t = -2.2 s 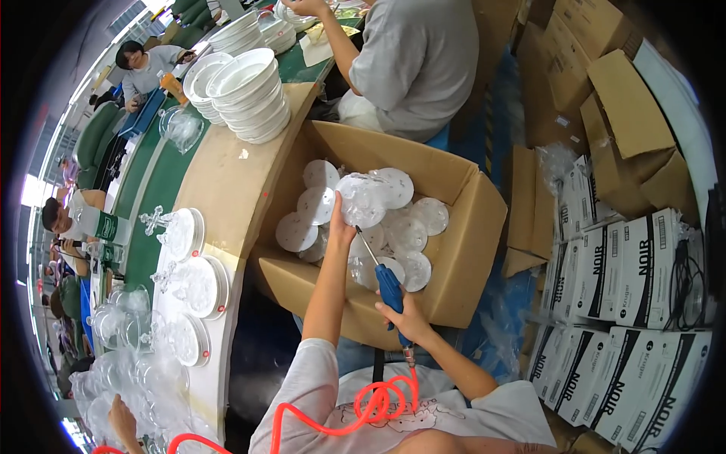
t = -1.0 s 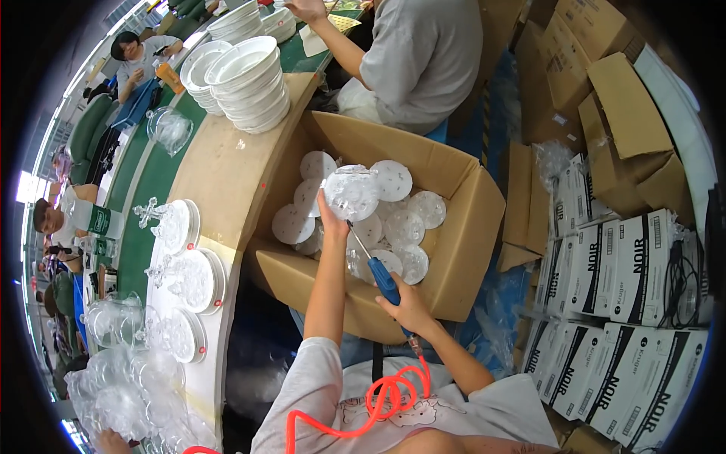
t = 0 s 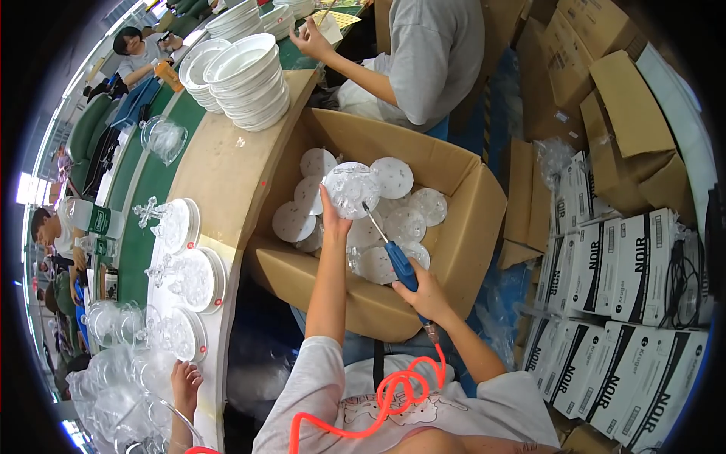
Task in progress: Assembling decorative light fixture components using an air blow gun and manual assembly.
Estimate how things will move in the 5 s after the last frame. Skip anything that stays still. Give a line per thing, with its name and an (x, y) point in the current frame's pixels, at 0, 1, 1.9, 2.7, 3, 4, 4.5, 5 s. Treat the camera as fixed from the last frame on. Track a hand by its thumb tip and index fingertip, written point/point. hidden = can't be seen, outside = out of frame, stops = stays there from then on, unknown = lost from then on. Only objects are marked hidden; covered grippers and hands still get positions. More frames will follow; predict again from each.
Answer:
blue air blow gun with red coiled hose: (402, 266) (405, 255) (429, 272) (439, 272) (401, 283) (420, 245) (389, 286) (403, 284)
clear cross ornament on white disc: (351, 191) (347, 189) (226, 189) (232, 187) stops
clear cross ornament on white disc: hidden hidden (350, 224) (365, 232) (360, 219) (373, 256) (338, 195) (349, 196)
left hand: (320, 184)/(342, 173) (313, 185)/(335, 173) (195, 194)/(196, 199) (361, 222)/(363, 214) (348, 216)/(346, 210) (344, 242)/(361, 240) (328, 191)/(336, 184) (324, 190)/(341, 183)
right hand: (396, 284)/(400, 269) (396, 273)/(399, 260) (414, 291)/(413, 271) (428, 290)/(424, 273) (396, 302)/(391, 289) (400, 258)/(400, 247) (378, 311)/(377, 291) (392, 299)/(395, 286)

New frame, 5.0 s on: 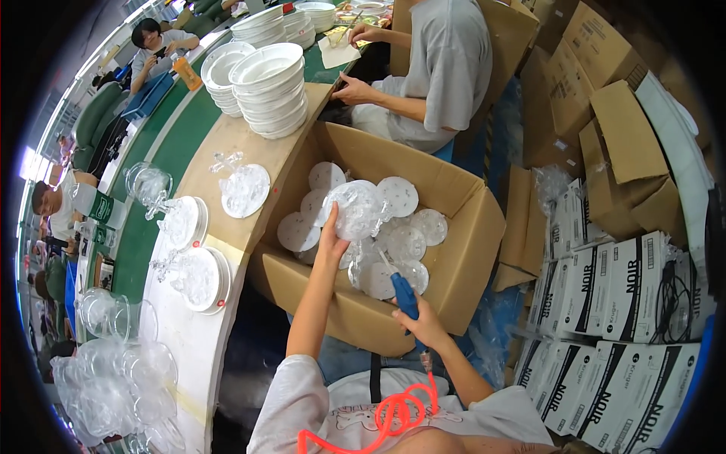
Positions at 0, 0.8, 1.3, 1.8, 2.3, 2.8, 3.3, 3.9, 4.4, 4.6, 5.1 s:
blue air blow gun with red coiled hose: (405, 297) (379, 295) (400, 302) (412, 283) (400, 300) (389, 304) (399, 287) (379, 294) (378, 299) (377, 300) (393, 300)
clear cross ornament on white disc: (357, 210) (348, 211) (342, 212) (350, 209) (347, 211) stops
left hand: (333, 202)/(349, 198) (318, 203)/(343, 196) (311, 204)/(335, 194) (321, 202)/(341, 195) (317, 204)/(340, 196) (311, 207)/(334, 195) (313, 203)/(336, 193) (312, 203)/(334, 195) (310, 204)/(334, 197) (307, 204)/(330, 194) (309, 207)/(335, 198)
right hand: (394, 311)/(397, 299) (378, 307)/(383, 291) (395, 320)/(398, 304) (401, 300)/(406, 287) (393, 320)/(396, 302) (386, 321)/(391, 301) (390, 305)/(395, 289) (376, 313)/(383, 291) (376, 318)/(381, 294) (378, 319)/(381, 297) (382, 320)/(384, 303)

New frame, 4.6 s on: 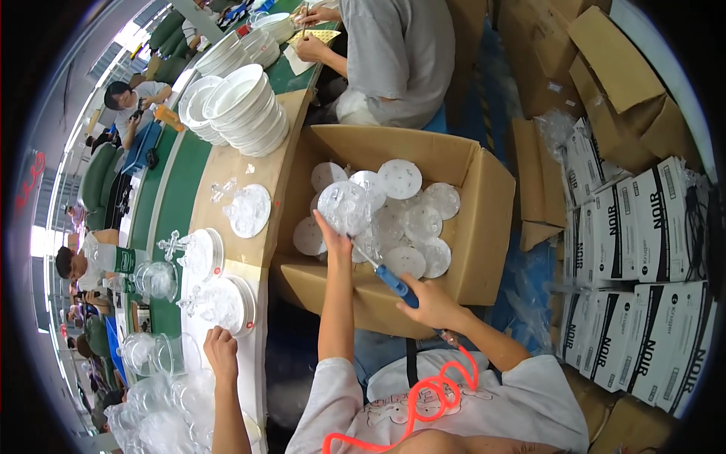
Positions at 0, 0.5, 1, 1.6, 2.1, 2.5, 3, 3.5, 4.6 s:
blue air blow gun with red coiled hose: (396, 286) (412, 284) (416, 281) (435, 269) (461, 268) (457, 264) (414, 284) (429, 264) (410, 267)
clear cross ornament on white disc: (345, 209) (349, 209) (258, 257) (241, 267) stops
clear cross ornament on white disc: (399, 179) (399, 179) (399, 179) (399, 179) (401, 179) (393, 176) (373, 192) (366, 199) (362, 198)
left hand: (313, 209)/(333, 193) (315, 210)/(338, 196) (231, 280)/(238, 253) (217, 306)/(215, 305) (418, 206)/(414, 173) (399, 191)/(403, 172) (344, 188)/(360, 179) (332, 197)/(354, 185) (330, 200)/(348, 184)
right hand: (400, 305)/(399, 283) (404, 306)/(404, 288) (405, 308)/(400, 285) (422, 292)/(418, 273) (447, 287)/(447, 271) (444, 282)/(447, 264) (414, 301)/(414, 284) (425, 283)/(428, 267) (411, 286)/(415, 268)

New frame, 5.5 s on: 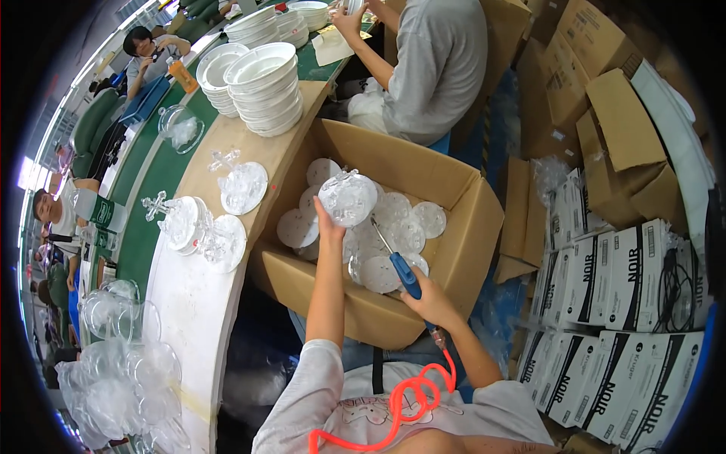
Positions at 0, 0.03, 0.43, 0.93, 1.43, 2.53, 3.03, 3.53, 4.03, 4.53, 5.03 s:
blue air blow gun with red coiled hose: (405, 276) (407, 274) (419, 268) (406, 266) (397, 279) (407, 270) (412, 274) (434, 277) (432, 285) (446, 281) (473, 289)
clear cross ornament on white disc: (347, 199) (347, 199) (354, 203) (351, 200) (353, 202) (348, 200) (351, 203) (221, 307) (196, 300) (180, 335) (180, 335)
left hand: (313, 197)/(334, 184) (313, 196)/(335, 184) (322, 192)/(345, 188) (320, 192)/(343, 186) (321, 192)/(343, 184) (319, 193)/(335, 185) (323, 192)/(342, 186) (196, 323)/(202, 303) (178, 314)/(184, 322) (356, 261)/(349, 240) (384, 272)/(385, 261)
right hand: (403, 292)/(406, 273) (405, 289)/(410, 269) (415, 285)/(420, 266) (403, 284)/(408, 266) (398, 296)/(400, 278) (403, 288)/(407, 271) (403, 293)/(406, 276) (421, 293)/(420, 275) (419, 302)/(417, 285) (431, 298)/(431, 280) (458, 303)/(458, 288)

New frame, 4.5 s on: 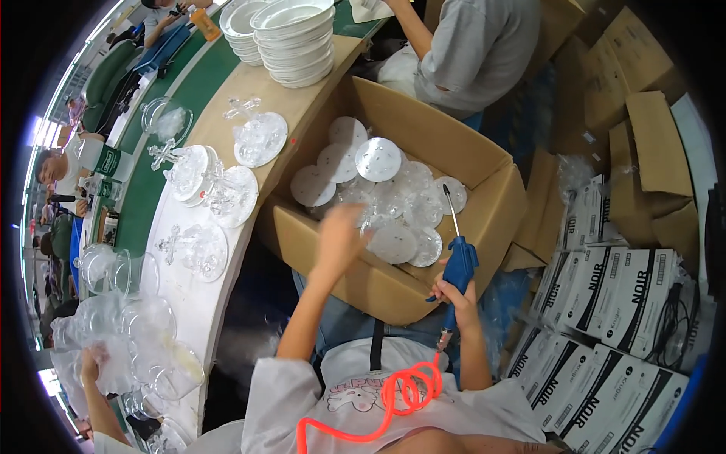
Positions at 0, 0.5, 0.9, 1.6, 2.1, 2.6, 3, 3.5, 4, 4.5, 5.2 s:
blue air blow gun with red coiled hose: (459, 266) (484, 278) (467, 263) (483, 247) (465, 236) (408, 266) (417, 261) (440, 269) (442, 269) (425, 272) (432, 273)
clear cross ornament on white disc: (421, 211) (424, 212) (416, 213) (433, 234) (394, 193) (383, 174) (378, 171) (377, 172) (379, 174) (374, 172) (373, 173)
left hand: (368, 231)/(364, 208) (393, 243)/(395, 232) (395, 225)/(395, 219) (390, 246)/(383, 210) (361, 185)/(381, 177) (366, 161)/(376, 158) (345, 158)/(373, 152) (349, 159)/(370, 158) (351, 159)/(373, 157) (344, 159)/(368, 155) (343, 158)/(368, 154)
right hand: (442, 282)/(443, 262) (467, 290)/(469, 274) (451, 274)/(452, 263) (466, 260)/(459, 244) (441, 252)/(447, 233) (396, 284)/(399, 266) (405, 280)/(409, 263) (426, 291)/(429, 273) (430, 290)/(431, 275) (413, 293)/(414, 274) (426, 296)/(422, 277)

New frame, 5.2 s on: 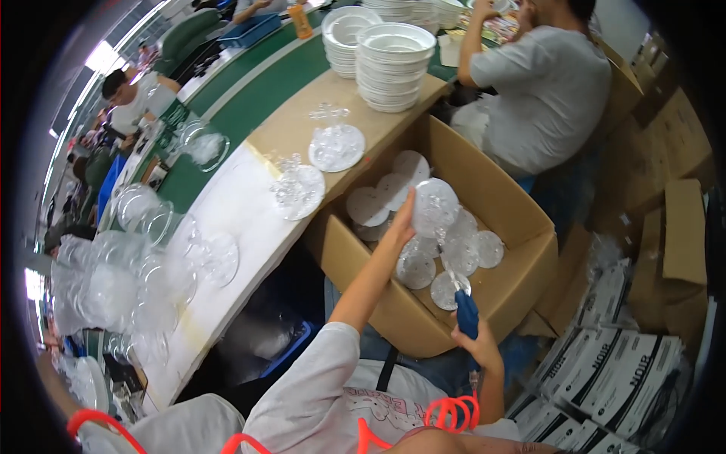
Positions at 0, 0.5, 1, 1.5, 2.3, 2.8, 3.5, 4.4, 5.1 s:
blue air blow gun with red coiled hose: (466, 314) (466, 320) (479, 317) (451, 305) hidden hidden hidden hidden hidden
clear cross ornament on white disc: (434, 209) (432, 207) (434, 209) (426, 201) (203, 190) (201, 184) (214, 188) (239, 168) (223, 151)
round white plastic lamp base: (396, 41) (396, 41) (396, 41) (396, 41) (396, 41) (369, 17) (256, 151) (245, 151) (249, 159)
left hand: (412, 187)/(434, 190) (405, 189)/(429, 190) (405, 188)/(429, 191) (395, 184)/(421, 183) (169, 198)/(187, 176) (170, 195)/(186, 177) (188, 199)/(199, 180) (207, 178)/(221, 161) (246, 175)/(220, 174)
right hand: (454, 333)/(456, 315) (454, 333)/(457, 318) (465, 332)/(469, 317) (439, 323)/(448, 310) (384, 111)/(390, 106) (377, 22)/(382, 20) (265, 161)/(266, 165) (242, 126)/(217, 122) (221, 109)/(219, 101)

